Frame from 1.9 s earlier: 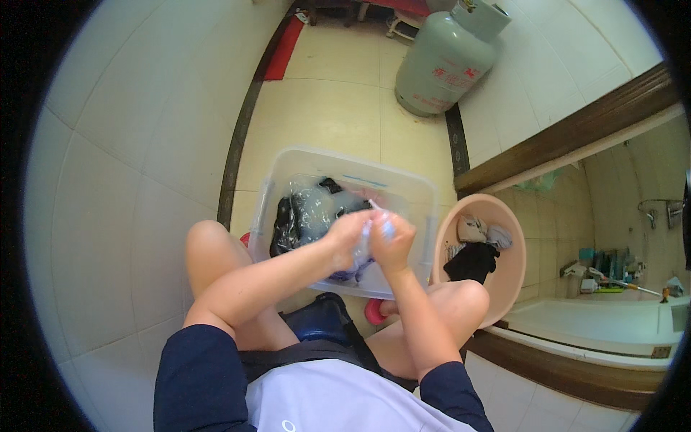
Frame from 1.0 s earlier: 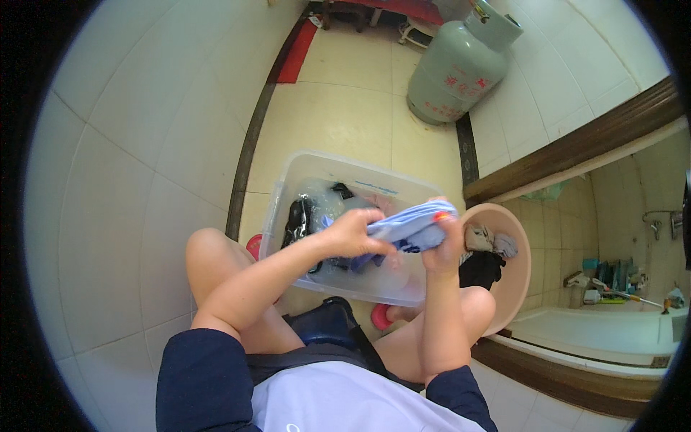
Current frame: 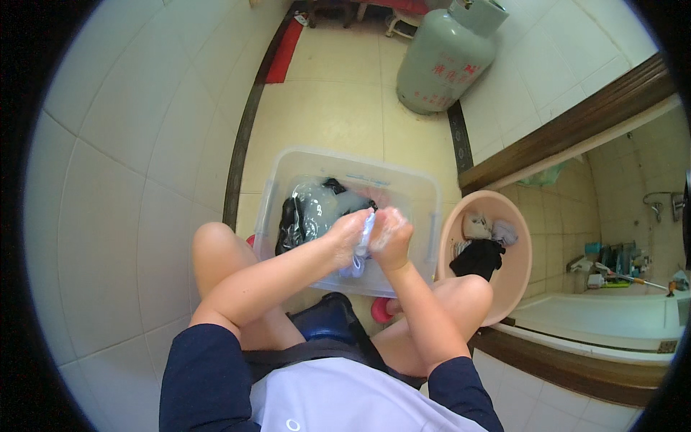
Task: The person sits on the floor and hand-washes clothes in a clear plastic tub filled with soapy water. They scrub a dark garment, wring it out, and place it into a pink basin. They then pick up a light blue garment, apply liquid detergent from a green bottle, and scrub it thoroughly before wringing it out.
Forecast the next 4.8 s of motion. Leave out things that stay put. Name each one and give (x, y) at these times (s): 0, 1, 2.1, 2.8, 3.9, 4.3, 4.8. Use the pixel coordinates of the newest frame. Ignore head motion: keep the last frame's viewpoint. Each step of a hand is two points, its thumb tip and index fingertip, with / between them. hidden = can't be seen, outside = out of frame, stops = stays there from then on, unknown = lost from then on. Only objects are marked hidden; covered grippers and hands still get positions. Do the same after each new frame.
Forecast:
light blue printed garment: (363, 242) (402, 209) (371, 216) (385, 214) (376, 215) (394, 217) (364, 221)
left hand: (372, 204)/(377, 217) (382, 213)/(383, 197) (355, 164)/(358, 182) (364, 190)/(371, 187) (385, 202)/(391, 188) (371, 236)/(368, 219) (373, 191)/(383, 206)
right hand: (370, 217)/(372, 221) (451, 190)/(449, 176) (390, 213)/(386, 213) (430, 189)/(435, 181) (362, 230)/(379, 191) (432, 197)/(427, 178) (342, 238)/(351, 232)

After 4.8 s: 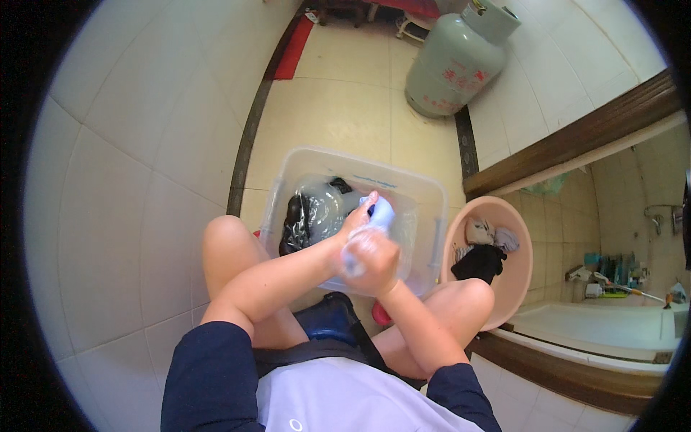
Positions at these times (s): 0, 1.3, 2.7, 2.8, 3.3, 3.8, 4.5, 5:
light blue printed garment: (373, 222) (393, 220) (355, 202) (363, 202) (375, 219) (368, 235) (371, 204) (373, 223)
left hand: (381, 193)/(391, 208) (388, 205)/(390, 203) (316, 139)/(343, 146) (330, 149)/(352, 157) (372, 198)/(382, 211) (383, 243)/(378, 232) (336, 157)/(357, 169) (372, 200)/(379, 209)
right hand: (350, 239)/(359, 234) (428, 196)/(442, 183) (380, 225)/(382, 212) (380, 222)/(384, 208) (370, 221)/(377, 232) (377, 204)/(377, 216) (391, 208)/(392, 193) (357, 229)/(366, 235)

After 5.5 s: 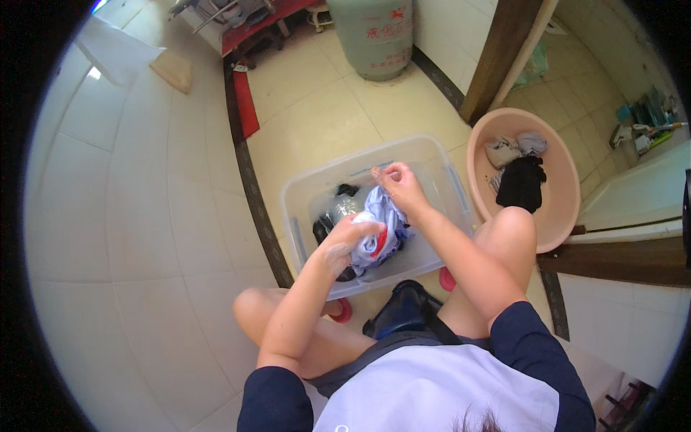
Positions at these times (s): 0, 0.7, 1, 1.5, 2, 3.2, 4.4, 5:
light blue printed garment: (379, 227) (386, 195) (361, 223) (372, 234) (356, 219) (362, 218) (362, 222) (370, 220)
left hand: (376, 218)/(380, 215) (377, 244)/(378, 220) (334, 197)/(354, 192) (356, 202)/(371, 218) (318, 187)/(337, 185) (348, 192)/(370, 193) (363, 203)/(365, 191) (340, 193)/(361, 189)
right hand: (372, 173)/(378, 173) (396, 165)/(392, 152) (360, 213)/(360, 189) (350, 246)/(355, 244) (364, 242)/(362, 208) (359, 235)/(365, 228) (344, 250)/(348, 235) (369, 193)/(373, 179)

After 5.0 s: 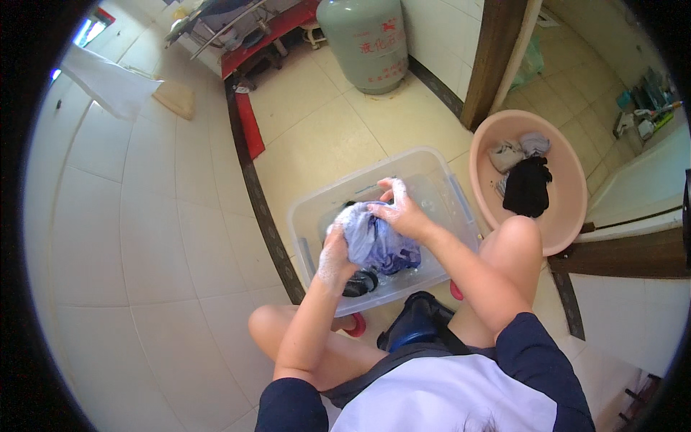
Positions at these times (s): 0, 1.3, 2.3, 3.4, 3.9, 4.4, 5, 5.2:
light blue printed garment: (375, 238) (381, 228) (387, 209) (370, 225) (376, 226) (372, 233) (357, 225) (366, 225)
left hand: (343, 213)/(363, 208) (360, 202)/(372, 213) (353, 217)/(364, 206) (362, 203)/(362, 205) (350, 199)/(363, 197) (376, 213)/(383, 214) (327, 194)/(328, 187) (345, 208)/(333, 195)
right hand: (371, 211)/(376, 197) (364, 236)/(366, 225) (426, 161)/(415, 135) (375, 222)/(367, 197) (383, 196)/(385, 181) (365, 233)/(368, 232) (383, 247)/(375, 230) (389, 226)/(381, 211)

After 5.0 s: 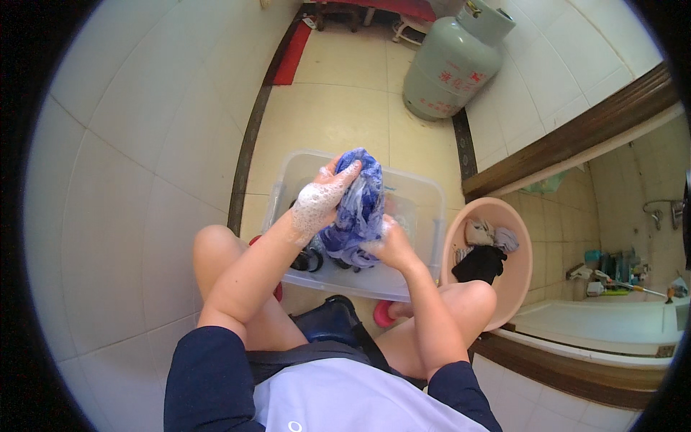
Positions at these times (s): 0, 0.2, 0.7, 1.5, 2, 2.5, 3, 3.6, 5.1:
light blue printed garment: (360, 210) (367, 215) (367, 224) (380, 228) (386, 234) (378, 216) (370, 225) (384, 233) (373, 233)
left hand: (361, 167)/(363, 162) (361, 189)/(355, 171) (371, 195)/(382, 203) (395, 194)/(390, 193) (361, 246)/(367, 223) (379, 219)/(383, 197) (369, 192)/(373, 200) (383, 197)/(390, 200) (377, 196)/(384, 205)
right hand: (363, 242)/(365, 223) (386, 229)/(386, 212) (368, 225)/(380, 210) (384, 215)/(387, 202) (408, 218)/(400, 212) (361, 250)/(370, 215) (358, 235)/(367, 224) (401, 199)/(399, 212) (370, 219)/(379, 216)

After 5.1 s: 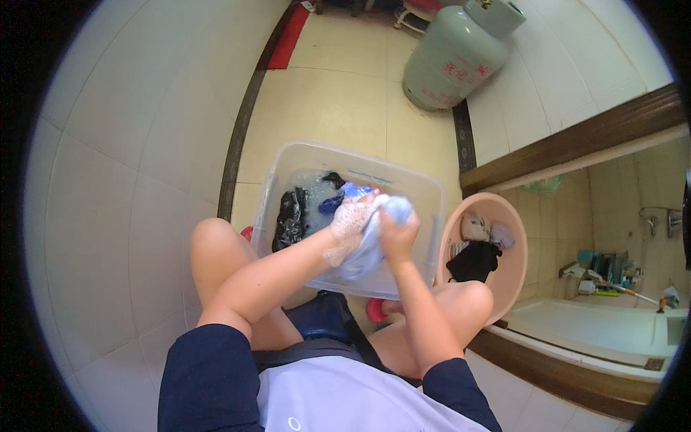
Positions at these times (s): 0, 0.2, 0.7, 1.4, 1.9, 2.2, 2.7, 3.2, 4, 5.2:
light blue printed garment: (370, 229) (359, 226) (372, 209) (362, 201) (359, 210) (358, 216) (345, 225) (369, 214) (366, 223) (364, 215)
left hand: (375, 190)/(381, 199) (370, 193)/(373, 203) (366, 174)/(390, 191) (354, 169)/(355, 172) (350, 204)/(362, 206) (360, 194)/(366, 206) (367, 261)/(371, 222) (359, 187)/(370, 194) (383, 209)/(378, 196) (357, 196)/(363, 205)
right hand: (367, 216)/(377, 212) (364, 222)/(372, 215) (361, 212)/(385, 195) (403, 197)/(380, 193) (363, 214)/(369, 216) (345, 224)/(350, 222) (338, 231)/(338, 212) (325, 245)/(341, 230) (375, 198)/(382, 197) (356, 210)/(368, 212)

